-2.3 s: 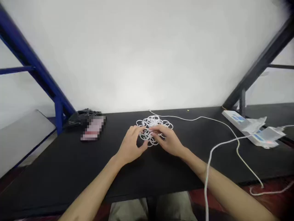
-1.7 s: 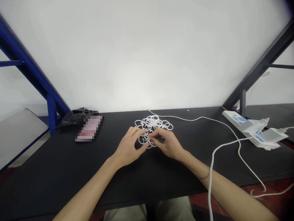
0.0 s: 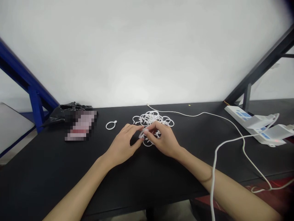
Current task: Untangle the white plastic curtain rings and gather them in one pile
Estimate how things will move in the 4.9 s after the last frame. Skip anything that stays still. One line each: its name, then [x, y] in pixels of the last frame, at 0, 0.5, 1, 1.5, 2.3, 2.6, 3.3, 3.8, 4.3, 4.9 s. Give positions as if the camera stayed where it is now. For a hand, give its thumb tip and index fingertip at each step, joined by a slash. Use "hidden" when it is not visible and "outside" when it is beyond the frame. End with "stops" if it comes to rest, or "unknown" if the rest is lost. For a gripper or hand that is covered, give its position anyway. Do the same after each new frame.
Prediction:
white plastic curtain ring: [142, 133] [138, 138] [138, 133] [139, 134] [111, 122] stops
white plastic curtain ring: hidden hidden hidden hidden hidden hidden [144, 135] [141, 133] [142, 131] [138, 134]
left hand: [142, 137]/[145, 128] [137, 129]/[144, 128] [142, 137]/[143, 125] [143, 138]/[142, 128] [114, 124]/[111, 116] [117, 125]/[113, 115] [144, 142]/[144, 131] [141, 139]/[143, 127] [140, 134]/[143, 127] [137, 127]/[141, 127]
right hand: [146, 132]/[148, 133] [146, 138]/[138, 134] [146, 133]/[141, 132] [146, 132]/[142, 132] [142, 144]/[144, 136] [145, 141]/[145, 139] [146, 130]/[147, 132] [146, 133]/[142, 127] [147, 129]/[147, 126] [145, 135]/[141, 131]

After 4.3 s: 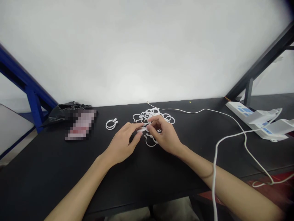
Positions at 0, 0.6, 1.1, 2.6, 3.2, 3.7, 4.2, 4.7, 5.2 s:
white plastic curtain ring: [143, 128] [139, 132] [139, 131] [111, 119] stops
white plastic curtain ring: hidden hidden hidden hidden [146, 131] [141, 130] [138, 128] [131, 127] [138, 132]
left hand: [140, 132]/[144, 125] [137, 125]/[142, 125] [143, 136]/[144, 124] [114, 124]/[110, 115] [145, 137]/[145, 128] [137, 128]/[139, 127] [136, 125]/[137, 125] [128, 123]/[130, 126] [135, 127]/[138, 127]
right hand: [148, 127]/[148, 124] [146, 133]/[141, 129] [147, 131]/[145, 132] [147, 131]/[147, 132] [148, 127]/[150, 128] [148, 130]/[146, 123] [142, 138]/[145, 135] [146, 135]/[146, 136] [144, 136]/[146, 133]

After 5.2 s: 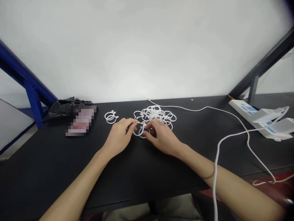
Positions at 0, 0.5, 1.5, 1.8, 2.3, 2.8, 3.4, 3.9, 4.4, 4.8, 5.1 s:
white plastic curtain ring: [138, 129] [139, 131] [142, 129] [138, 128] [123, 126] [109, 124] stops
white plastic curtain ring: hidden hidden hidden [144, 133] [144, 133] [143, 128] [143, 125] [143, 126] [142, 128] stops
left hand: [135, 123]/[139, 124] [138, 125]/[141, 127] [145, 135]/[145, 123] [141, 130]/[141, 122] [113, 121]/[112, 112] [140, 125]/[137, 128] [140, 129]/[140, 130] [141, 132]/[141, 132] [143, 133]/[142, 130] [144, 135]/[142, 122] [143, 135]/[143, 122]
right hand: [145, 133]/[146, 130] [146, 129]/[141, 125] [148, 128]/[145, 128] [147, 128]/[143, 122] [145, 140]/[144, 137] [146, 132]/[145, 133] [146, 130]/[145, 118] [146, 130]/[144, 123] [148, 129]/[144, 125] [149, 127]/[144, 126] [147, 128]/[143, 128]

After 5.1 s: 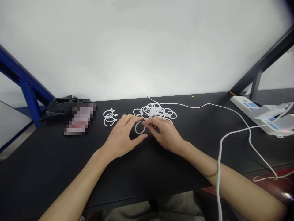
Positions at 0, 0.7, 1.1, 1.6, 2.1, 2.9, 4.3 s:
white plastic curtain ring: [140, 127] [116, 122] [115, 122] [113, 123] [113, 123] [113, 123] hidden
white plastic curtain ring: hidden [150, 123] [143, 122] [141, 124] [140, 127] [140, 127] [115, 118]
left hand: [144, 133]/[143, 120] [120, 121]/[120, 114] [142, 130]/[140, 117] [141, 129]/[140, 118] [140, 132]/[145, 121] [143, 132]/[143, 121] [117, 119]/[116, 109]
right hand: [147, 126]/[143, 126] [150, 128]/[150, 126] [147, 128]/[146, 129] [146, 129]/[145, 130] [147, 128]/[142, 122] [148, 125]/[144, 126] [150, 128]/[148, 128]

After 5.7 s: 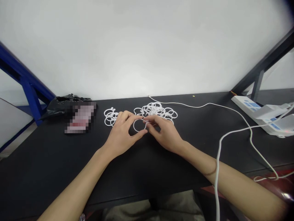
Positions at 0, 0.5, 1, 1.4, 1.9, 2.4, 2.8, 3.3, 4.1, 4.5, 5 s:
white plastic curtain ring: [139, 125] [140, 125] [115, 113] [117, 114] hidden hidden hidden hidden hidden hidden hidden
white plastic curtain ring: hidden hidden hidden hidden [145, 114] [141, 124] [140, 126] [140, 124] [116, 114] [118, 114] hidden
left hand: [144, 128]/[143, 119] [145, 128]/[145, 120] [118, 113]/[114, 106] [118, 112]/[116, 106] [140, 124]/[140, 111] [143, 128]/[144, 117] [146, 131]/[143, 120] [146, 128]/[143, 119] [118, 113]/[115, 107] [118, 114]/[118, 106] [137, 124]/[141, 116]
right hand: [148, 125]/[143, 122] [148, 124]/[145, 123] [153, 118]/[153, 112] [152, 117]/[149, 115] [150, 116]/[149, 115] [148, 120]/[146, 120] [147, 125]/[143, 123] [147, 123]/[143, 121] [150, 121]/[147, 116] [153, 118]/[145, 116] [152, 118]/[147, 118]

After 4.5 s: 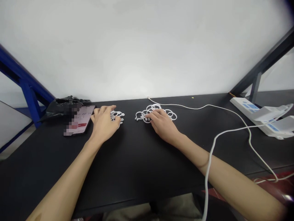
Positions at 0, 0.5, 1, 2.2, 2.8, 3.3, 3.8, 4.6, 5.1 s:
white plastic curtain ring: hidden [148, 119] [144, 118] [141, 124] [141, 125] [140, 125] [140, 125] [114, 113] hidden
left hand: [117, 116]/[117, 108] [136, 126]/[140, 118] [140, 126]/[140, 118] [142, 125]/[148, 123] [144, 130]/[143, 120] [143, 130]/[140, 121] [144, 130]/[140, 122] [115, 113]/[111, 107] [125, 116]/[125, 109]
right hand: [153, 120]/[144, 118] [151, 120]/[147, 120] [149, 120]/[144, 115] [148, 124]/[147, 117] [153, 122]/[144, 117] [148, 124]/[143, 121] [148, 123]/[143, 120] stops

